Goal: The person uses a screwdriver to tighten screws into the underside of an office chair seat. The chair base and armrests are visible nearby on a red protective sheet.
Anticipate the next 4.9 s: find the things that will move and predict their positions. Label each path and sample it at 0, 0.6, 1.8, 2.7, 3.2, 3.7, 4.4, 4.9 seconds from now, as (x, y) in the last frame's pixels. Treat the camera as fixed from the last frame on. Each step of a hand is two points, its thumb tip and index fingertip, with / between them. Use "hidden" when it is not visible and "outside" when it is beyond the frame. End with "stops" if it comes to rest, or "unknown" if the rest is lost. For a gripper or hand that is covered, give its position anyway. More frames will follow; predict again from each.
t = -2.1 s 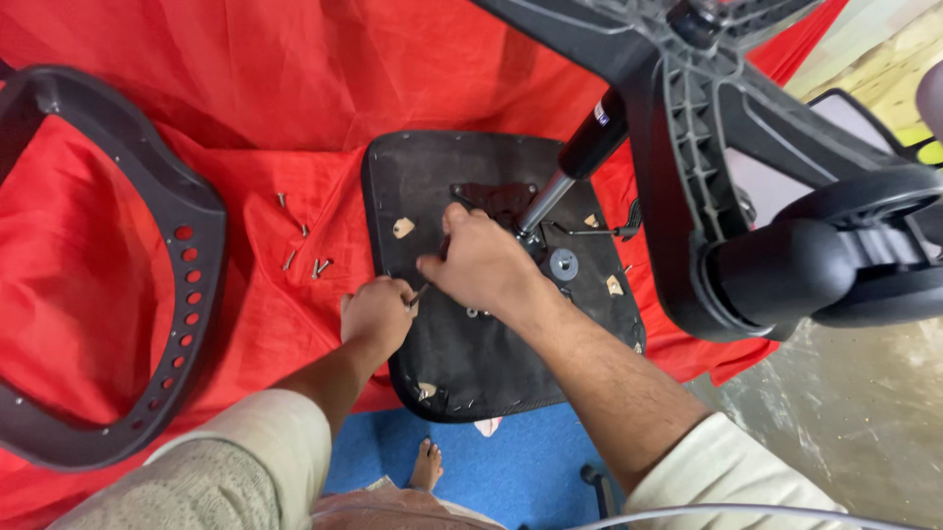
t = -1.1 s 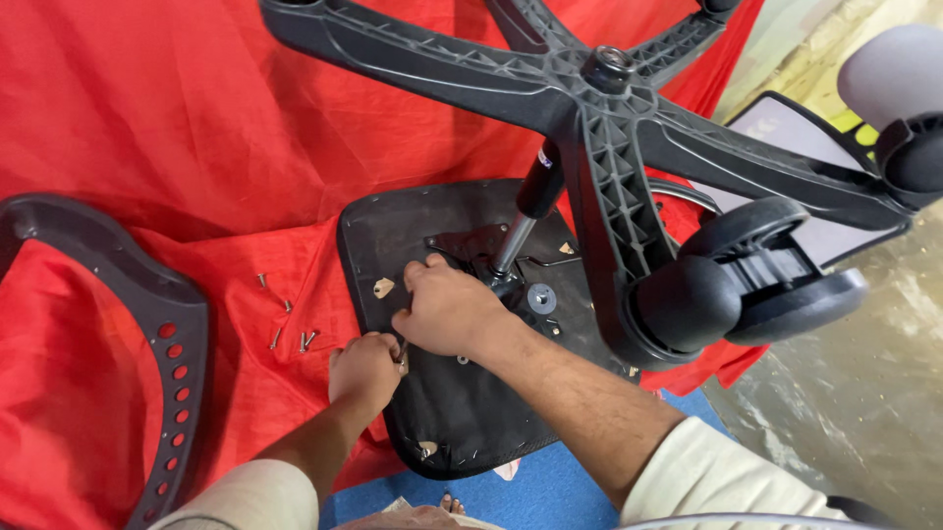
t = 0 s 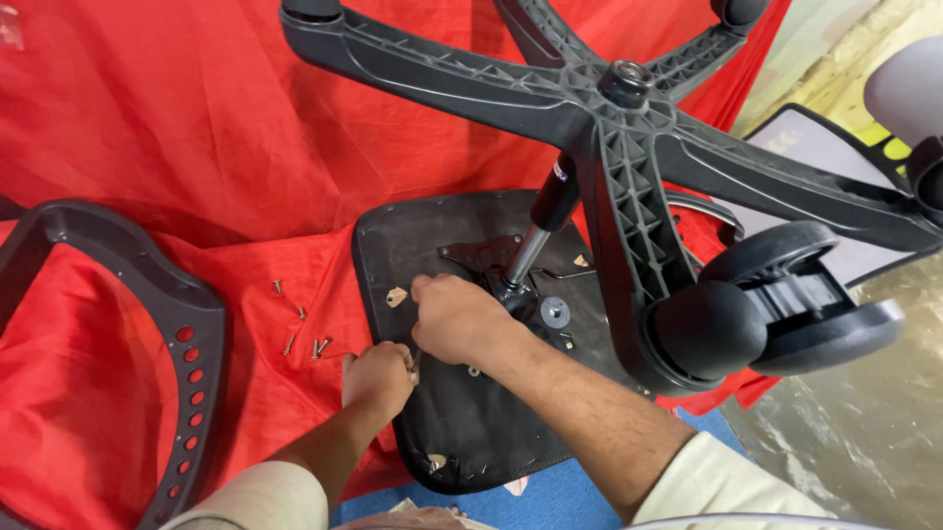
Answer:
right hand: (417, 324)/(417, 296) (421, 327)/(426, 304) (413, 324)/(433, 308) (416, 328)/(444, 305) (420, 336)/(428, 305) (413, 330)/(438, 302) (422, 320)/(416, 292) (424, 330)/(421, 294)

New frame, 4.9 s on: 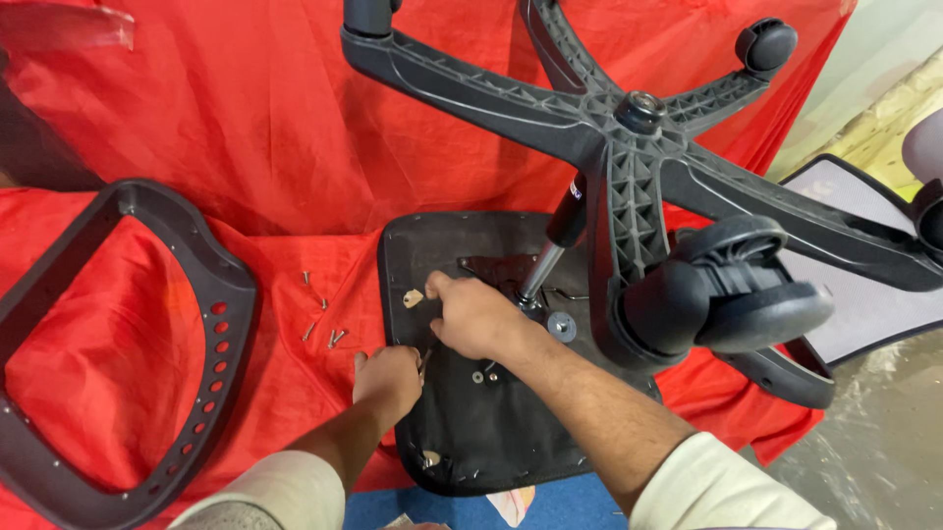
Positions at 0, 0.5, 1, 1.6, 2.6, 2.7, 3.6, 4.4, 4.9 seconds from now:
left hand: (419, 373)/(417, 374) (410, 384)/(419, 381) (403, 399)/(412, 336) (402, 394)/(403, 333) (406, 413)/(401, 338) (407, 411)/(402, 338) (415, 397)/(409, 329) (416, 368)/(412, 364) (415, 368)/(409, 366)
right hand: (427, 323)/(429, 290) (424, 324)/(427, 293) (419, 323)/(425, 301) (442, 323)/(440, 313) (441, 327)/(454, 313) (429, 321)/(451, 313) (433, 316)/(436, 300) stops

